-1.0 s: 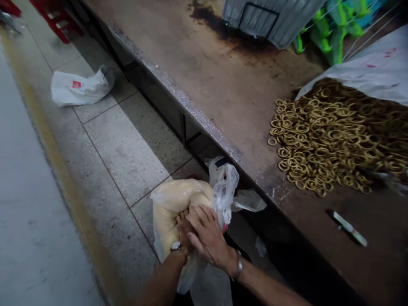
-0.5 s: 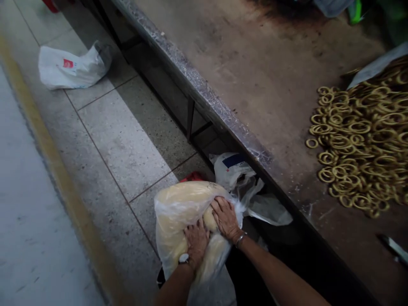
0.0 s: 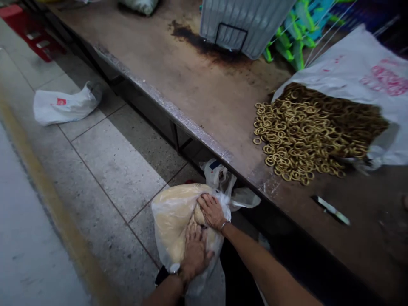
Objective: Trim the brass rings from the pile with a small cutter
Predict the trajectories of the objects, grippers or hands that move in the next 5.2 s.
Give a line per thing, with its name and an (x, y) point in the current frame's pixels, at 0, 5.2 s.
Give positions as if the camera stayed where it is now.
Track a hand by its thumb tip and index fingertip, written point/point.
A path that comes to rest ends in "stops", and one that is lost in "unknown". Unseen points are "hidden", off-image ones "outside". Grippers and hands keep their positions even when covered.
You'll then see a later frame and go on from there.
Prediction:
left hand: (214, 252)/(207, 230) (233, 213)/(230, 208)
right hand: (203, 207)/(198, 198) (263, 195)/(262, 176)

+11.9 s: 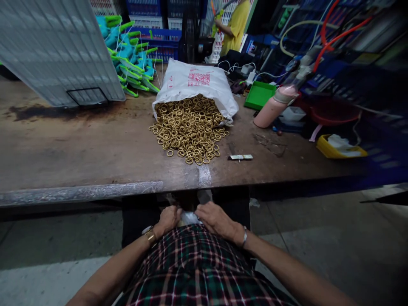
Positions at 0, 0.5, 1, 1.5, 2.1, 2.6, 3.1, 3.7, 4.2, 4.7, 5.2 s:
thin-framed eyeglasses: (271, 144) (271, 144) (271, 144) (271, 144) (271, 144) (271, 144) (271, 144) (271, 144) (270, 142) (294, 120) (236, 127)
open white plastic bag: (188, 204) (191, 206) (193, 203) (192, 201) (203, 200) stops
left hand: (181, 210)/(178, 214) (179, 200)/(179, 202) unknown
right hand: (203, 214)/(197, 212) (210, 209)/(208, 211) (215, 206)/(214, 208) (213, 209)/(207, 210) (243, 160)/(239, 152) (242, 160)/(239, 152) (289, 147)/(294, 142) (285, 148)/(285, 146) (292, 143)/(285, 140) (310, 118)/(301, 118) (263, 112)/(255, 112)

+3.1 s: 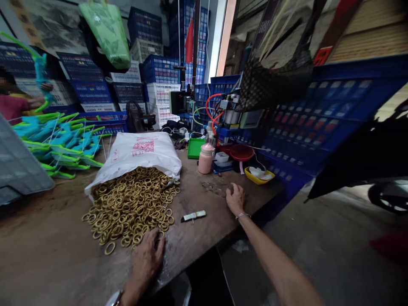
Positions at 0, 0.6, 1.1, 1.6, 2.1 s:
thin-framed eyeglasses: (214, 189) (214, 189) (214, 190) (212, 179) (153, 219)
left hand: (161, 237)/(160, 231) (162, 239)/(161, 236) (161, 239)/(160, 234) (160, 238)/(162, 231) (138, 232)/(140, 213)
right hand: (228, 190)/(230, 183) (228, 191)/(227, 188) (228, 185)/(224, 184) (221, 174)/(217, 174) (169, 200)/(166, 198)

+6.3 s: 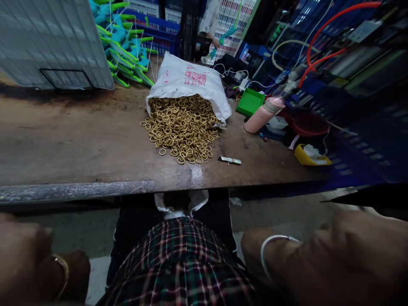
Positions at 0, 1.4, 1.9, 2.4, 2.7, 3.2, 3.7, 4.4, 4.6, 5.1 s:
small white-handled cutter: (230, 160) (230, 160) (230, 160) (230, 160) (230, 160) (226, 159) (228, 161) (194, 173) (196, 173) (191, 174)

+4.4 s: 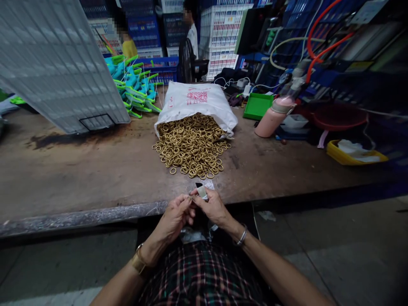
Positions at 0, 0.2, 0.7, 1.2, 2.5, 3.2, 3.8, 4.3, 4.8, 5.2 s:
small white-handled cutter: (202, 191) (205, 191) (200, 192) (197, 199) (196, 186) (194, 175) (194, 187) (192, 188) (189, 199) (188, 198)
brass ring: (191, 197) (191, 198) (189, 201) (187, 199) (185, 206) (171, 206) hidden hidden hidden hidden
left hand: (193, 198)/(194, 202) (191, 198)/(194, 203) (192, 204)/(193, 209) (188, 201)/(189, 207) (185, 207)/(185, 214) (174, 197)/(175, 201) (182, 190)/(183, 193) (184, 196)/(186, 201) (182, 196)/(183, 200) (181, 197)/(181, 203)
right hand: (192, 196)/(192, 195) (195, 194)/(195, 196) (190, 199)/(191, 200) (197, 199)/(191, 197) (199, 192)/(196, 191) (196, 177)/(193, 176) (187, 188)/(190, 198) (186, 190)/(188, 197) (193, 202)/(188, 203) (194, 203)/(188, 202)

